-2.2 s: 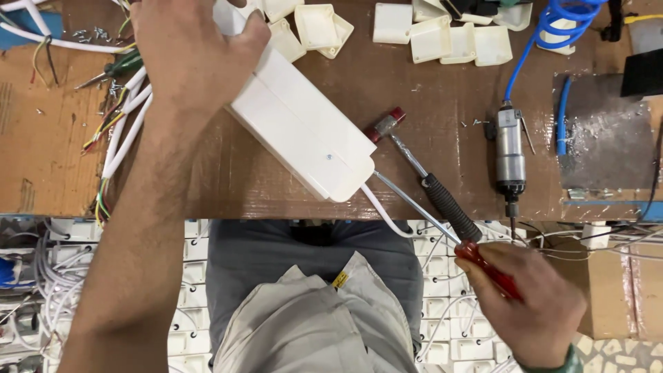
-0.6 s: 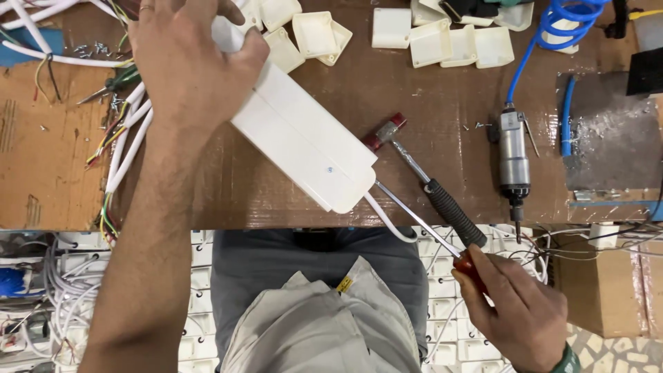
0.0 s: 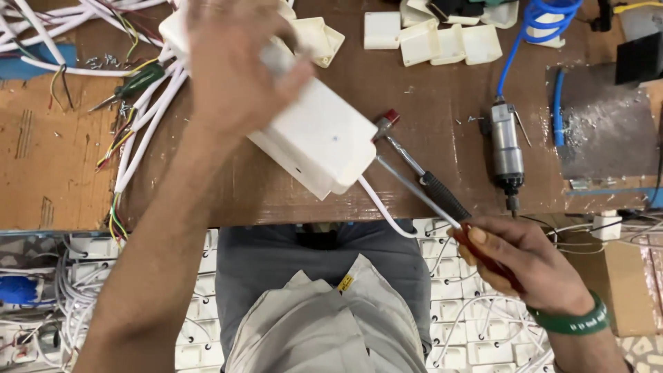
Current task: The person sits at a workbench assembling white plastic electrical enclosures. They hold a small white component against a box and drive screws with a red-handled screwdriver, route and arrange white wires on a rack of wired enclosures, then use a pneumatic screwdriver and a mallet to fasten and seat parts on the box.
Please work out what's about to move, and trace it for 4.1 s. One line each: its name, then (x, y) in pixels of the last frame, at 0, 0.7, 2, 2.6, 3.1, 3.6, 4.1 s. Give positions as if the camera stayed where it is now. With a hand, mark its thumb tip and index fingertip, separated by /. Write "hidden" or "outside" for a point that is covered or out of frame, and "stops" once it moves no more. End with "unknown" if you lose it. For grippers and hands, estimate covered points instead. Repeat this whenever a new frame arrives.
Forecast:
red-handled screwdriver: (459, 228) (430, 236) (443, 245) (469, 140) stops
white enclosure with cable: (280, 109) (286, 96) (270, 96) (275, 107) (291, 194) outside outside
left hand: (309, 57)/(293, 54) (364, 73)/(340, 76) (342, 96)/(335, 90) (295, 180)/(338, 89) unknown
right hand: (481, 237)/(460, 242) (433, 255)/(442, 231) (466, 272)/(453, 254) (376, 213)/(401, 164) (318, 230)/(352, 184) outside outside

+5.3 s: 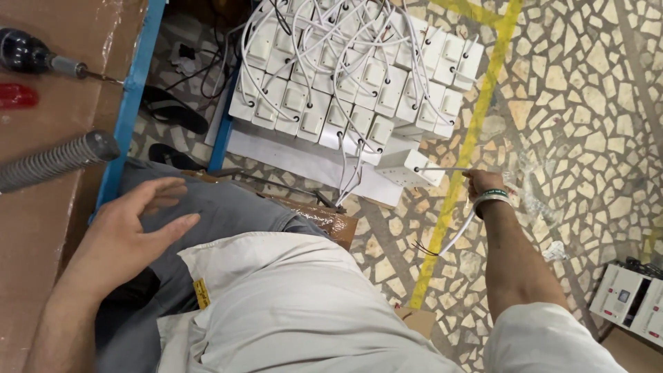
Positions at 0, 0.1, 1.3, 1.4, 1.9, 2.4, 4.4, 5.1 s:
white enclosure with cable: (411, 169) (412, 165) (385, 173) (383, 173) (414, 152) (394, 139) (414, 118) (416, 120)
left hand: (192, 226)/(179, 186) (190, 227)/(177, 187) (194, 240)/(176, 209) (198, 233)/(181, 202) (349, 173)/(337, 160) (379, 191)/(372, 198) (401, 155)/(394, 166) (389, 152)/(380, 158)
right hand: (468, 171)/(471, 176) (464, 168)/(468, 174) (409, 107)/(408, 116) (405, 106)/(398, 113) (354, 145)/(344, 146) (406, 145)/(407, 151) (445, 123)/(445, 117) (421, 107)/(418, 103)

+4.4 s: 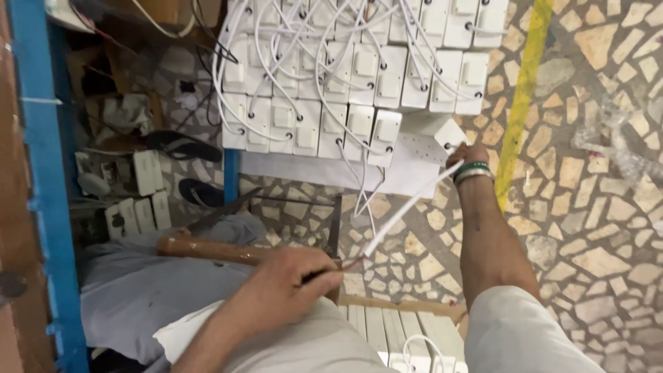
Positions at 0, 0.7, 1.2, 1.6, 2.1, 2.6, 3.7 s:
white enclosure with cable: (439, 135) (437, 144) (432, 146) (448, 161) (451, 182) (466, 202) (497, 145)
left hand: (337, 281)/(329, 289) (316, 282)/(307, 285) (309, 289)/(307, 289) (321, 286)/(299, 299) (333, 285)/(331, 274) (270, 247)/(277, 223) (93, 206)/(122, 185)
right hand: (473, 152)/(473, 145) (440, 133)/(436, 130) (450, 141)/(441, 143) (471, 160)/(459, 159) (514, 198)/(502, 196) (541, 207)/(528, 206) (398, 123)/(396, 121)

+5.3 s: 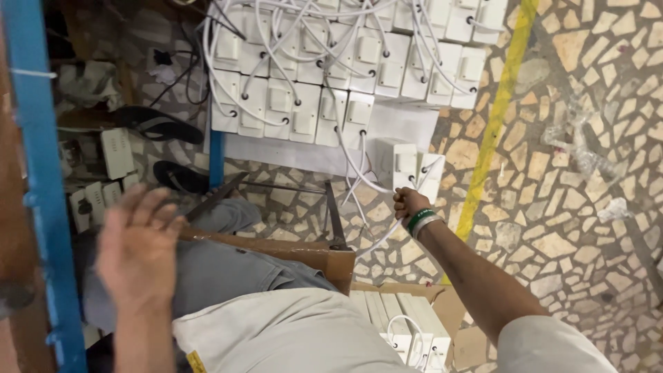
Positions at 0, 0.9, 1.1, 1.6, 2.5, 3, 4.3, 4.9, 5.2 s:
white enclosure with cable: (399, 165) (447, 160) stops
white enclosure with cable: (357, 119) (357, 119) (357, 119) (411, 129) (441, 128) (421, 143) (399, 162) (387, 110) (391, 109)
left hand: (116, 217)/(139, 186) (375, 283)/(371, 279) (380, 293)/(374, 294) (383, 282)/(378, 282) (375, 248)/(363, 224) (422, 194)/(429, 214) (355, 297)/(369, 303) (331, 249)/(346, 246) (324, 256)/(340, 255)
right hand: (402, 190)/(399, 191) (392, 139)/(409, 138) (400, 154)/(397, 159) (412, 158)/(402, 161) (435, 151)/(441, 155) (429, 162)/(438, 182) (390, 165)/(428, 152) (370, 128)/(398, 121) (370, 124)/(394, 118)

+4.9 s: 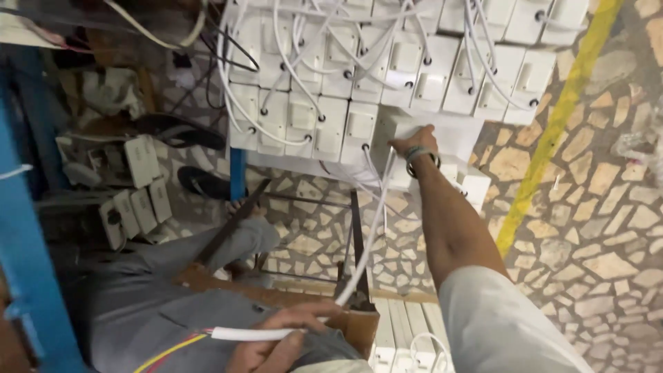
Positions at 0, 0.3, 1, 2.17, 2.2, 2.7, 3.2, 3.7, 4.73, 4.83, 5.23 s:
white enclosure with cable: (473, 189) (473, 189) (473, 189) (473, 189) (473, 189) (473, 189) (473, 189) (473, 189) (443, 189) (444, 187) (425, 183)
white enclosure with cable: (476, 204) (476, 204) (454, 175) (444, 159) (443, 158) (442, 159) (467, 170) stops
white enclosure with cable: (398, 140) (402, 138) (419, 162) stops
left hand: (300, 337)/(321, 334) (296, 336)/(319, 333) (249, 325)/(266, 323) (232, 360)/(248, 345) (231, 359)/(248, 344) (226, 353)/(242, 345) (235, 347)/(252, 335) (218, 348)/(238, 340) unknown
right hand: (389, 145)/(425, 135) (390, 140)/(420, 132) (435, 189)/(452, 186) (407, 178)/(436, 173) (406, 177)/(431, 174) (424, 161)/(434, 152) (422, 221)/(420, 223) (412, 164)/(448, 147) (430, 192)/(424, 188) (429, 192)/(423, 190) (432, 209)/(431, 191)

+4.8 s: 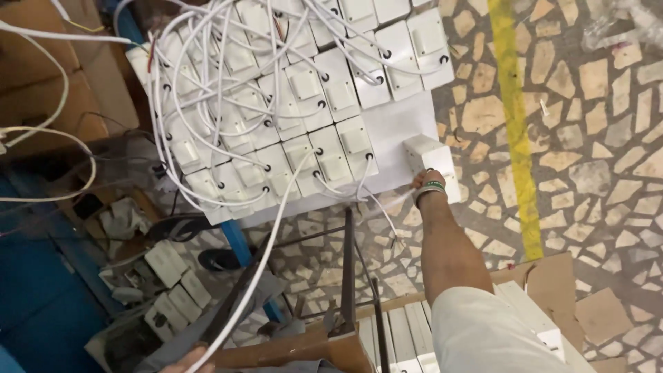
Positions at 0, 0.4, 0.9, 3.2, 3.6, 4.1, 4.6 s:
white enclosure with cable: (433, 164) (419, 165) (405, 141) (412, 166) (412, 166) (412, 166) hidden
right hand: (429, 172)/(422, 172) (440, 189)/(435, 170) (409, 145)/(403, 141) (383, 199)/(397, 190) (373, 202)/(380, 206) (358, 160)/(346, 182) (249, 68)/(249, 84)

